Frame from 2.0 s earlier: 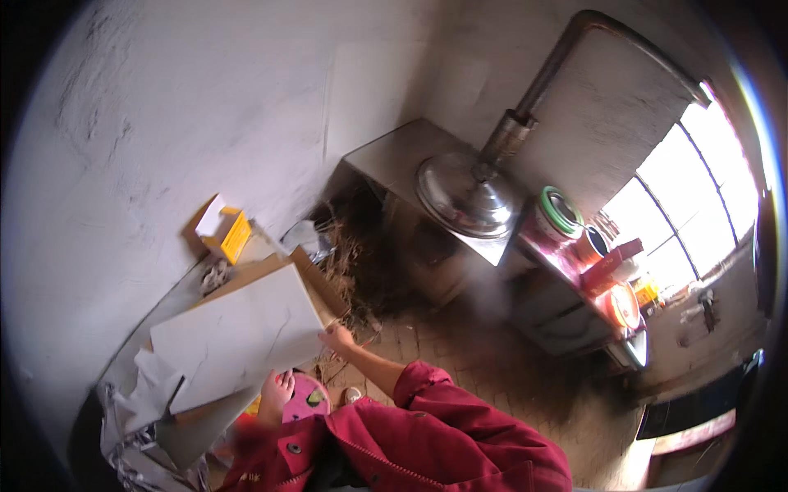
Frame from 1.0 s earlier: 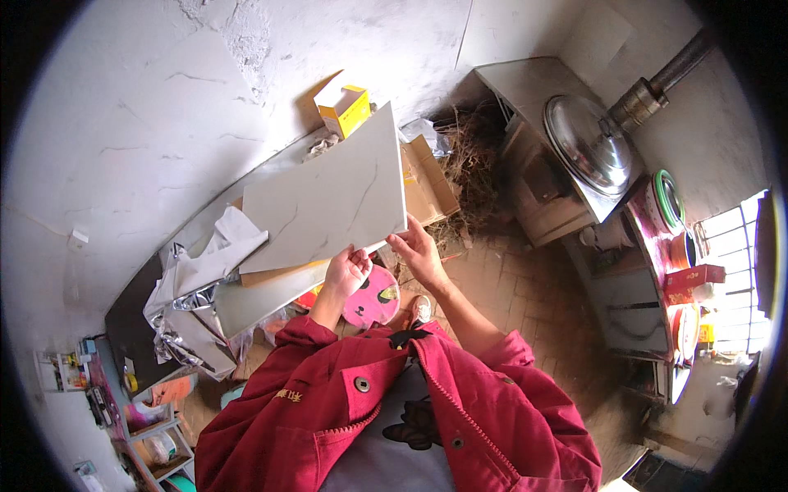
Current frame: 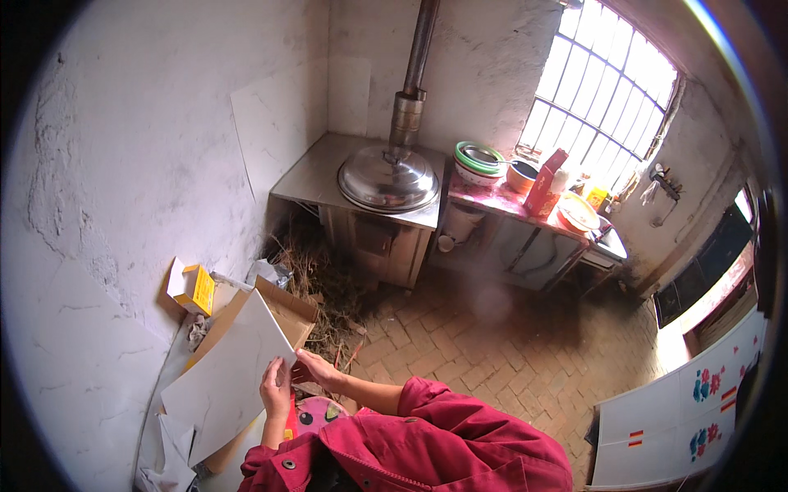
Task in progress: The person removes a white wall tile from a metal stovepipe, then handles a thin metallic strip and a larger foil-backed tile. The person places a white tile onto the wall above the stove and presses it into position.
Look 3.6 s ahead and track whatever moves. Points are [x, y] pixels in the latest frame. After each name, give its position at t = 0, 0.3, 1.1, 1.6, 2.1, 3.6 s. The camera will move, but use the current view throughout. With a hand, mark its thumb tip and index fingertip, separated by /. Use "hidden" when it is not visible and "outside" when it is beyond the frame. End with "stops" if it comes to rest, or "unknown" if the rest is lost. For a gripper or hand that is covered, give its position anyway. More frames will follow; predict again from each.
large white marble-pattern wall tile: [230, 373] [228, 376] [225, 379] [223, 379] [221, 380] [211, 368]
left hand: [288, 370]/[280, 360] [287, 373]/[279, 363] [287, 376]/[277, 366] [288, 376]/[280, 368] [289, 371]/[285, 368] [280, 333]/[274, 335]
right hand: [299, 352]/[288, 357] [298, 353]/[288, 358] [293, 366]/[285, 366] [293, 368]/[288, 370] [308, 374]/[310, 373] [255, 373]/[249, 360]

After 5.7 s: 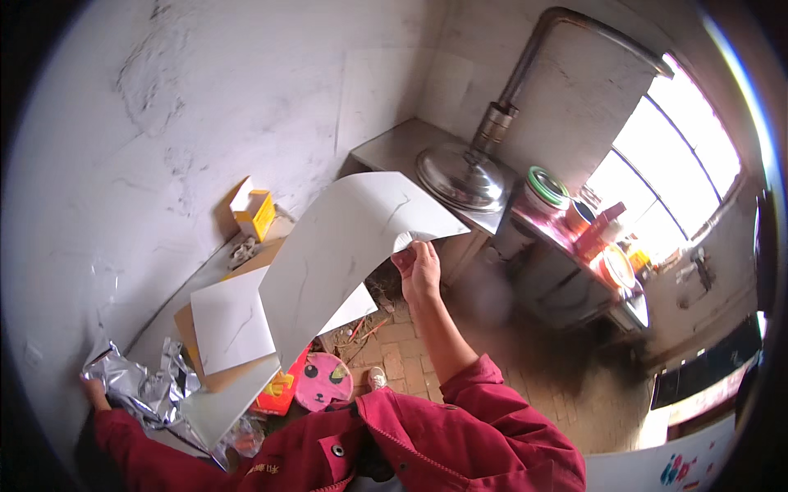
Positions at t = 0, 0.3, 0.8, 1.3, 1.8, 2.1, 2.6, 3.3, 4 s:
large white marble-pattern wall tile: [342, 246] [456, 237] [588, 261] [625, 251] [608, 156] [590, 125] [552, 118] [539, 112] [518, 110]
crumpled silver and white foil backing: [138, 383] [143, 366] [187, 383] stops
left hand: [97, 365]/[85, 361] [148, 303]/[135, 292] [534, 241]/[529, 242] [588, 226]/[587, 229] [537, 186]/[534, 188] [485, 207]/[484, 208] [480, 225]/[479, 226] [479, 237]/[479, 240] [502, 241]/[500, 244]
right hand: [419, 243]/[416, 243] [532, 264]/[530, 252] [626, 303]/[628, 297] [634, 294]/[635, 289] [627, 183]/[628, 183] [605, 146]/[605, 146] [568, 132]/[567, 130] [553, 124]/[554, 123] [531, 122]/[532, 120]

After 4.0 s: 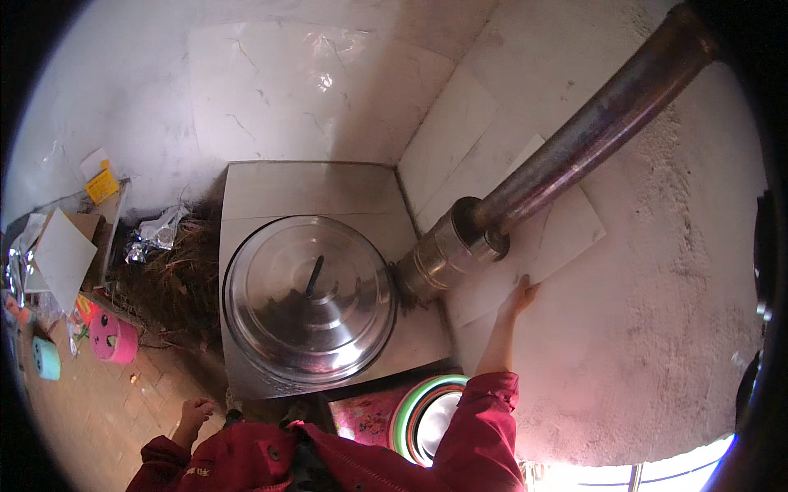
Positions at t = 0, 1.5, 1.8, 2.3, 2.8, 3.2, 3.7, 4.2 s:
large white marble-pattern wall tile: [523, 234] [499, 209] [513, 205] [497, 194] [486, 190] [485, 190] [495, 208] [505, 225]
left hand: [210, 404]/[212, 405] [229, 408]/[229, 408] [227, 412]/[228, 413] [228, 419]/[229, 420] [231, 420]/[231, 422] [231, 421]/[232, 422] [237, 414]/[236, 415] [226, 414]/[225, 416]
right hand: [527, 275]/[538, 272] [510, 255]/[511, 260] [525, 252]/[519, 258] [515, 245]/[514, 245] [514, 246]/[513, 239] [512, 252]/[514, 242] [507, 255]/[510, 248] [500, 254]/[502, 250]

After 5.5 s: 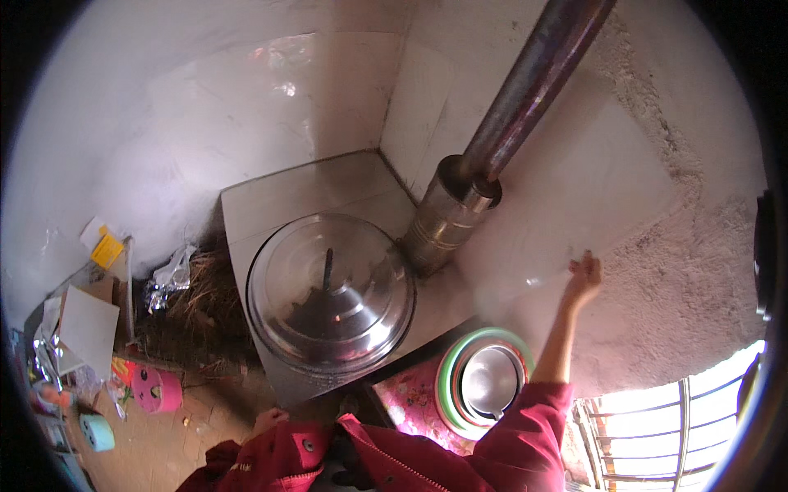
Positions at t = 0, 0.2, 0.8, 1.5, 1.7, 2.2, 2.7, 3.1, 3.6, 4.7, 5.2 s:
large white marble-pattern wall tile: [554, 191] [578, 210] [223, 333] [109, 390] [117, 409] [134, 436] [139, 473] [131, 472] [133, 476] [161, 486] [150, 465]
left hand: [287, 417]/[286, 417] [288, 410]/[288, 408] [209, 404]/[211, 395] [74, 412]/[74, 399] [96, 435]/[93, 424] [148, 474]/[140, 461] outside/[145, 486] [141, 491]/[136, 487] outside/[137, 488] [149, 478]/[159, 475] [160, 471]/[165, 472]
right hand: [587, 252]/[579, 254] [624, 290]/[613, 296] outside/[362, 491] [159, 379]/[167, 384] [176, 379]/[182, 372] [146, 440]/[144, 441] [151, 476]/[151, 475] [144, 477]/[142, 475] [142, 475]/[141, 471] [155, 477]/[158, 472] [162, 483]/[164, 472]

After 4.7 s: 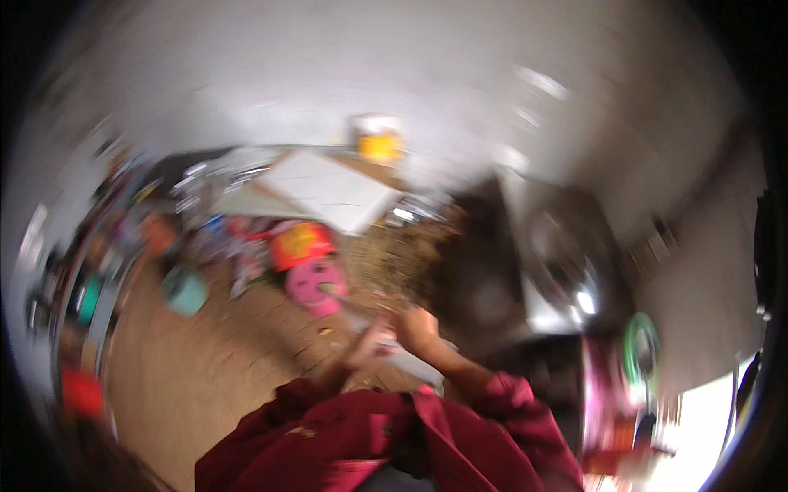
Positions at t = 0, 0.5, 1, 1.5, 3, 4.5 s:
large white marble-pattern wall tile: [388, 342] [367, 322] [382, 319] [369, 350] [333, 372] [340, 355]
left hand: [387, 327]/[394, 331] [375, 332]/[373, 337] [383, 333]/[375, 335] [367, 351]/[365, 352] [323, 391]/[323, 374] [326, 389]/[328, 376]
right hand: [398, 328]/[399, 326] [374, 344]/[381, 335] [395, 339]/[385, 337] [380, 347]/[371, 347] [339, 379]/[334, 375] [344, 371]/[338, 366]

